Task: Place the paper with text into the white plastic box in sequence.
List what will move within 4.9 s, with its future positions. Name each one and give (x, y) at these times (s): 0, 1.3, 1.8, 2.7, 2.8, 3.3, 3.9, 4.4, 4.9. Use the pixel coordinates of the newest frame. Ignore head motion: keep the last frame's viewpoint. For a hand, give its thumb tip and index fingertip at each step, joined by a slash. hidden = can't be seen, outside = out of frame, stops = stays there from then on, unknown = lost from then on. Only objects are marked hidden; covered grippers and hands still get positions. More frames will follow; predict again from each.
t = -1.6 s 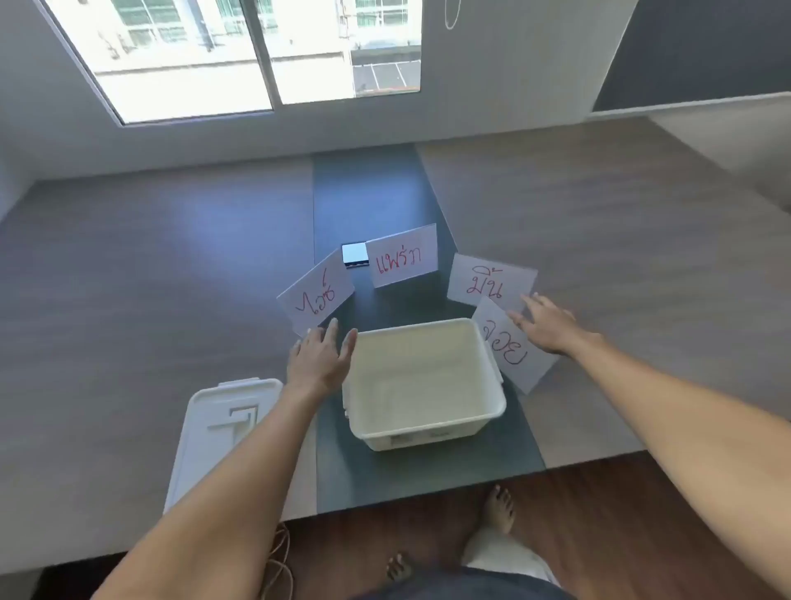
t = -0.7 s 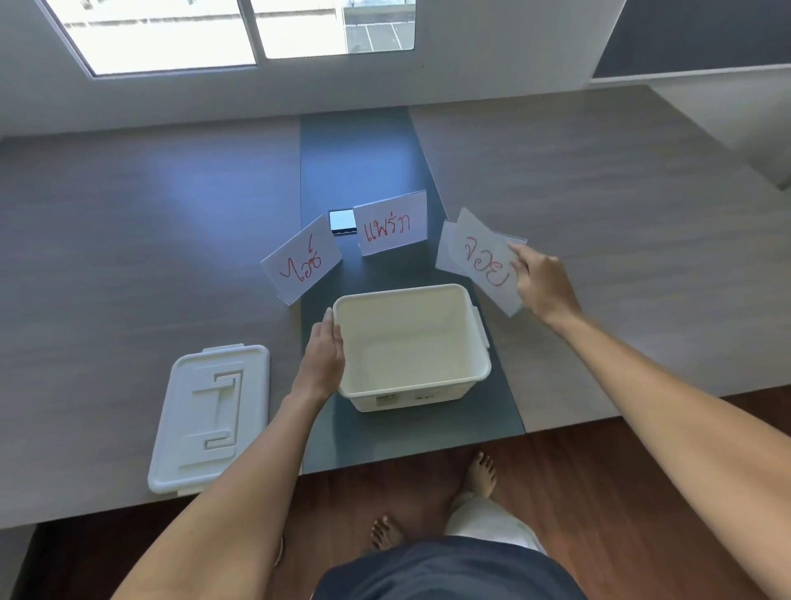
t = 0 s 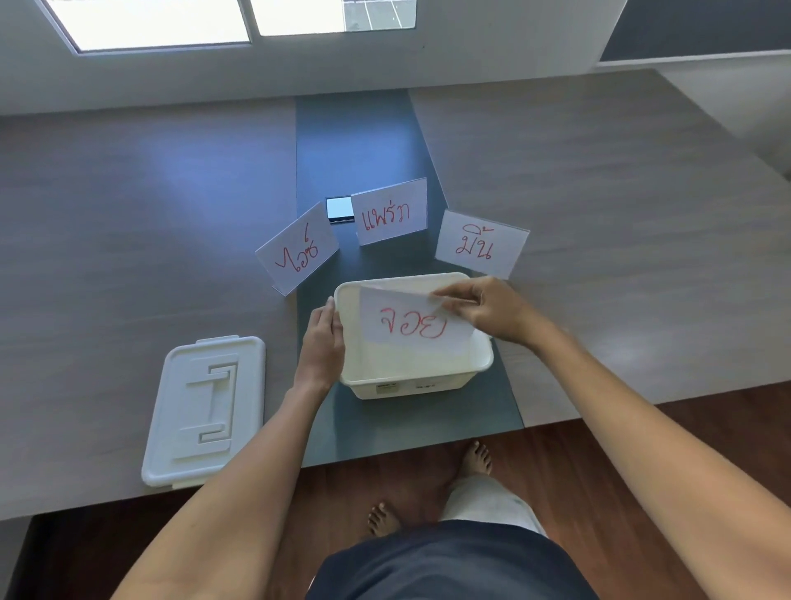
white card with red text จอย: (414, 322) (414, 370) stops
white card with red text มิ้น: (481, 244) (475, 236) (478, 241) (423, 298) (421, 322) (406, 367) (415, 365) stops
right hand: (446, 304)/(431, 295) (486, 225)/(489, 206) (506, 243)/(499, 238) (464, 293)/(448, 280) (461, 315)/(445, 303) (452, 362)/(429, 363) (422, 235)/(405, 230) (404, 201)/(403, 176) (419, 201)/(405, 191)

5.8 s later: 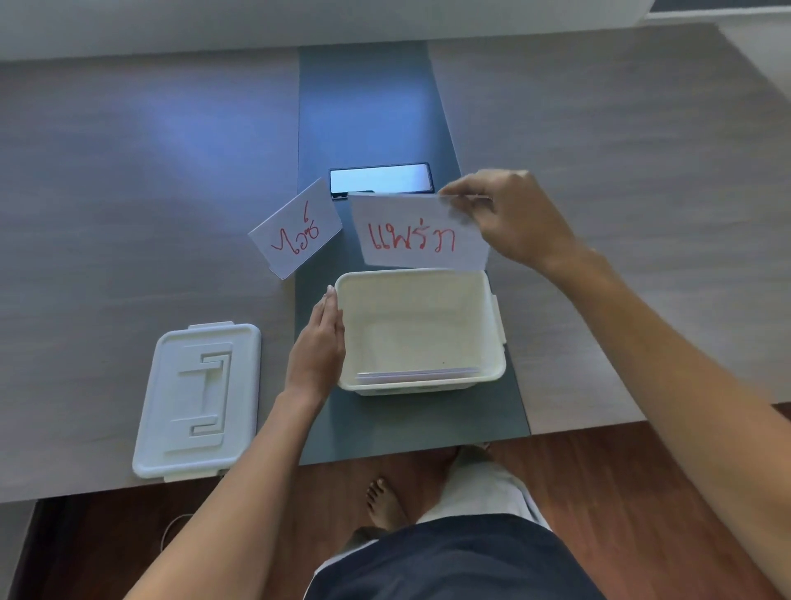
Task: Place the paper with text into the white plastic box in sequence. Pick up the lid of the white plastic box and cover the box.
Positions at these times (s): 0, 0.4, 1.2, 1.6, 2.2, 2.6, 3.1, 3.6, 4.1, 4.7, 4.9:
white card with red text แพรว่า: (418, 233) (421, 343) (422, 371) stops
white card with red text ไอซ์: (295, 230) (295, 230) (295, 230) (295, 230) (298, 237) (315, 213) (398, 223) (416, 341) (414, 369) (427, 367) (427, 367)
left hand: (339, 316)/(332, 288) (339, 315)/(334, 287) (339, 315)/(333, 288) (336, 319)/(328, 289) (335, 318)/(328, 288) (337, 318)/(329, 287) (341, 316)/(333, 286) (337, 311)/(333, 286) (338, 315)/(332, 291) (329, 319)/(310, 296) (278, 339)/(252, 319)
right hand: (460, 200)/(448, 191) (461, 323)/(447, 314) (431, 253)/(412, 249) (366, 201)/(353, 194) (320, 204)/(307, 205) (337, 190)/(335, 197) (429, 202)/(419, 190) (450, 317)/(433, 310) (456, 354)/(433, 364) (391, 266)/(383, 247) (348, 273)/(343, 249)

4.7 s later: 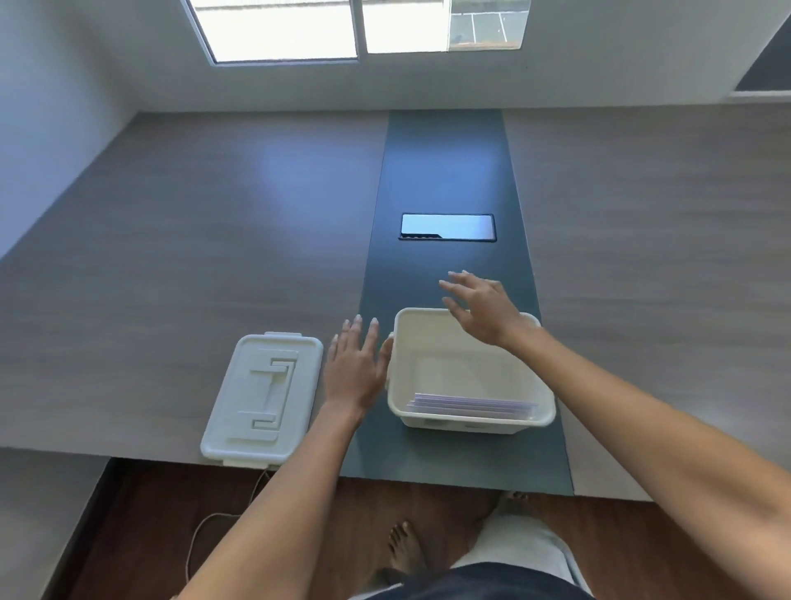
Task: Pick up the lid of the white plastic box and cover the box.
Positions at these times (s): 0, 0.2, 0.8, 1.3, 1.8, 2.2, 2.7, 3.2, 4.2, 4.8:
white plastic box lid: (263, 397) (263, 397) (263, 397) (260, 400) (265, 401) (262, 392) (314, 313) (417, 293) (469, 362) (467, 362)
left hand: (388, 341)/(373, 319) (341, 353)/(321, 332) (227, 435)/(190, 442) (225, 456)/(213, 470) (227, 450)/(245, 455) (220, 448)/(224, 451) (252, 357)/(251, 361) (342, 311)/(348, 309) (398, 337)/(390, 354) (401, 340)/(399, 349)
right hand: (448, 302)/(443, 285) (409, 303)/(407, 282) (285, 346)/(284, 329) (270, 361)/(268, 334) (267, 351)/(282, 333) (275, 333)/(296, 338) (344, 261)/(360, 268) (473, 253)/(483, 264) (534, 346)/(550, 356) (524, 351)/(528, 358)

